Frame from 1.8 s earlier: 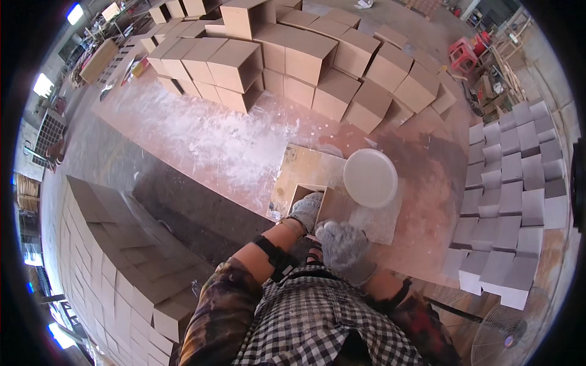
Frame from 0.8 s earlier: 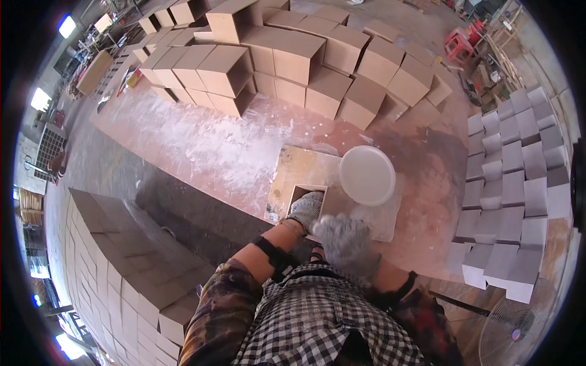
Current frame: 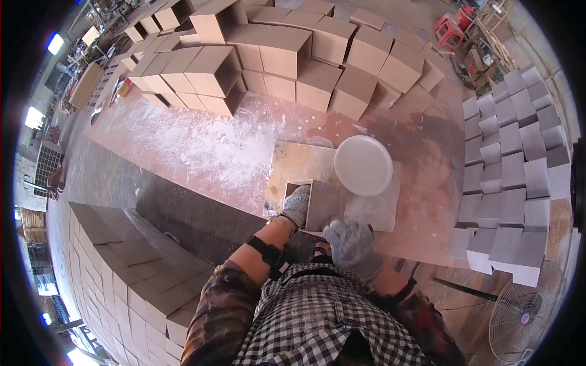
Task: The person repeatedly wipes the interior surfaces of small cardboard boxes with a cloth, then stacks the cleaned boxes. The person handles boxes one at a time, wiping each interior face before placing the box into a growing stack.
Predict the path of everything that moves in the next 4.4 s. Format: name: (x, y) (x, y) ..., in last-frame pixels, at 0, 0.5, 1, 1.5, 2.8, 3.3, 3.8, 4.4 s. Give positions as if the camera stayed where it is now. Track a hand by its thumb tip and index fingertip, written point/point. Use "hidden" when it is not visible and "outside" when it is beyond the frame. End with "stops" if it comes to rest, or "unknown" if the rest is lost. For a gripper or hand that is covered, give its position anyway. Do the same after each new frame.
small open cardboard box: (316, 205) (318, 206) (318, 204) (320, 204) (316, 197) (319, 202) (299, 203) (307, 215)
grey wiping cloth: (333, 232) (347, 232) (339, 199) (333, 193) (328, 197) (355, 241) (365, 228) (324, 208)
left hand: (319, 203)/(318, 193) (318, 199)/(318, 193) (323, 203)/(324, 193) (330, 200)/(332, 189) (327, 198)/(323, 192) (319, 198)/(317, 190) (295, 195)/(302, 197) (307, 214)/(307, 205)
right hand: (334, 232)/(332, 226) (341, 237)/(345, 228) (339, 206)/(338, 196) (338, 206)/(334, 194) (330, 205)/(329, 198) (348, 252)/(347, 244) (369, 238)/(371, 211) (323, 216)/(335, 213)

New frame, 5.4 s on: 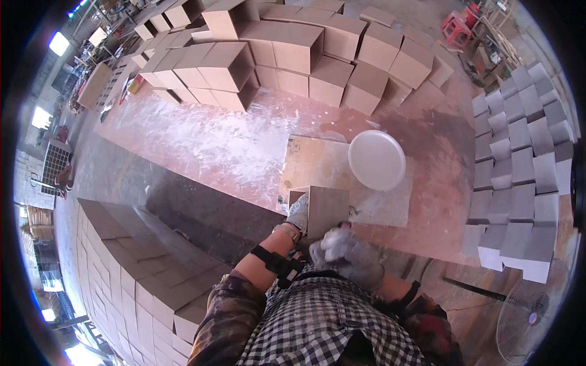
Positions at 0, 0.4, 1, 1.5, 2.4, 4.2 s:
small open cardboard box: (322, 210) (313, 205) (321, 205) (322, 206) (324, 203) (309, 172)
grey wiping cloth: (324, 251) (326, 202) (350, 180) (349, 189) (321, 251) (376, 166)
left hand: (326, 216)/(327, 207) (324, 200)/(329, 193) (324, 209)/(325, 199) (325, 209)/(326, 200) (325, 204)/(327, 191) (303, 156)/(311, 155)
right hand: (329, 257)/(330, 250) (323, 212)/(327, 207) (342, 182)/(355, 184) (349, 192)/(355, 194) (326, 250)/(330, 247) (389, 178)/(394, 161)

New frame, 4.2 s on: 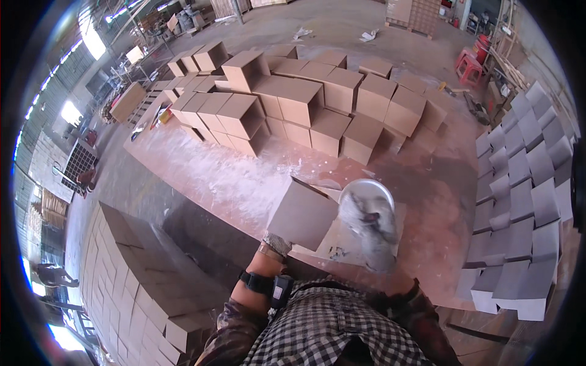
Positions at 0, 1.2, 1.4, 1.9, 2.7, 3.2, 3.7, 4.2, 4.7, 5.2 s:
small open cardboard box: (303, 214) (311, 204) (314, 207) (315, 206) (316, 208) (314, 207) (316, 208) (296, 203) (303, 210) (305, 212)
grey wiping cloth: (354, 210) (361, 240) (365, 241) (343, 192) (337, 219) (339, 192) (335, 255) (349, 242) (340, 206) (319, 230)
left hand: (297, 199)/(307, 199) (320, 199)/(316, 199) (326, 208)/(322, 202) (312, 236)/(318, 223) (312, 239)/(318, 225) (299, 225)/(308, 212) (294, 222)/(302, 215) (293, 227)/(297, 214) (309, 240)/(315, 228) (305, 242)/(311, 231)
right hand: (366, 221)/(373, 206) (375, 235)/(367, 220) (373, 232)/(369, 220) (334, 188)/(341, 190) (329, 218)/(339, 217) (332, 189)/(341, 185) (330, 257)/(334, 254) (348, 224)/(342, 218) (336, 200)/(339, 196) (313, 228)/(320, 224)

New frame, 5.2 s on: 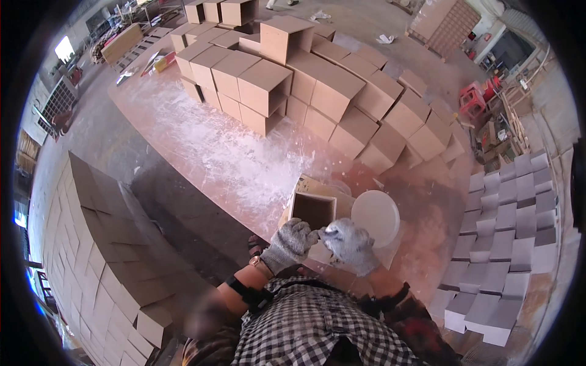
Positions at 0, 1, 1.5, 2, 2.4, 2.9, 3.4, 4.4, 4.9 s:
small open cardboard box: (312, 213) (313, 215) (309, 211) (310, 212) (309, 212) (310, 213) (309, 214) (323, 219) (324, 219)
grey wiping cloth: (331, 238) (355, 254) (359, 240) (335, 203) (338, 204) (332, 261) (332, 210) (347, 218) (356, 211)
left hand: (307, 244)/(316, 234) (289, 232)/(306, 219) (316, 246)/(322, 236) (300, 243)/(312, 232) (302, 243)/(312, 233) (303, 241)/(311, 233) (274, 223)/(294, 216) (304, 241)/(310, 231) (305, 242)/(310, 234)
right hand: (325, 234)/(332, 231) (347, 256)/(353, 248) (355, 233)/(364, 227) (330, 197)/(339, 199) (333, 198)/(340, 198) (325, 268)/(327, 262) (328, 206)/(333, 205) (344, 215)/(349, 215) (351, 211)/(355, 211)

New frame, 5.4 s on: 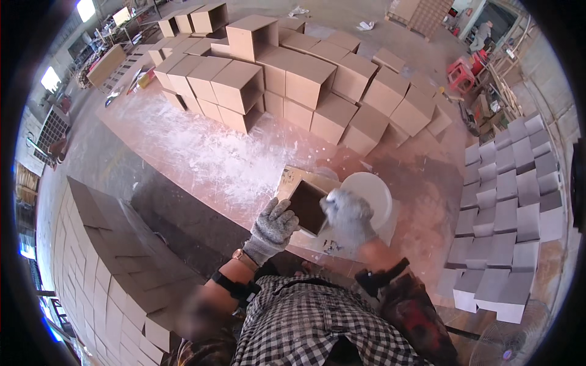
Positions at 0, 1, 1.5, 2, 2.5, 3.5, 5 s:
small open cardboard box: (309, 207) (311, 205) (312, 204) (331, 195) (445, 197) (547, 259) (542, 254)
grey wiping cloth: (331, 206) (366, 266) (357, 275) (373, 287) (397, 316) (419, 344) (554, 275)
left hand: (293, 230)/(296, 221) (295, 241)/(300, 221) (316, 238)/(314, 230) (318, 234)/(327, 227) (423, 239)/(434, 231) (548, 276)/(551, 262) (547, 256)/(552, 247)
right hand: (327, 207)/(332, 204) (369, 261)/(376, 251) (362, 272)/(368, 264) (367, 283)/(375, 275) (404, 313)/(409, 305) (424, 340)/(428, 337) (554, 276)/(557, 279)

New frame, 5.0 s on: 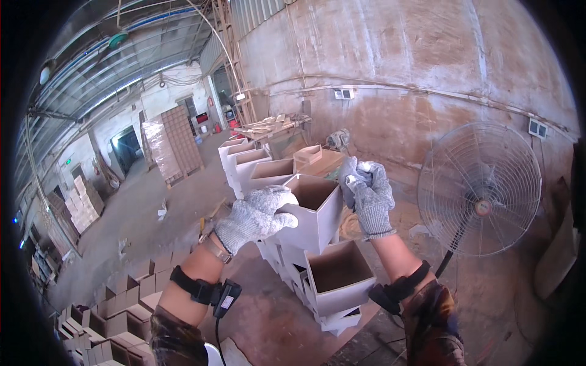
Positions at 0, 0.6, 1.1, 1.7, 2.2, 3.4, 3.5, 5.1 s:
small open cardboard box: (309, 211) (308, 202) (264, 209) (189, 280) (164, 305) (192, 295) (194, 292) (302, 209)
grey wiping cloth: (350, 179) (331, 218) (274, 207) (303, 274) (288, 322) (329, 348) (331, 350) (391, 346)
left hand: (292, 219)/(290, 204) (305, 217)/(301, 199) (285, 239)/(279, 223) (192, 296)/(179, 275) (165, 340)/(164, 330) (192, 329)/(191, 319) (192, 323)/(192, 315) (270, 223)/(264, 200)
right hand: (350, 179)/(359, 168) (338, 218)/(346, 202) (285, 225)/(286, 208) (310, 281)/(326, 269) (292, 325)/(301, 315) (332, 353)/(340, 338) (335, 356)/(343, 339) (385, 346)/(390, 336)

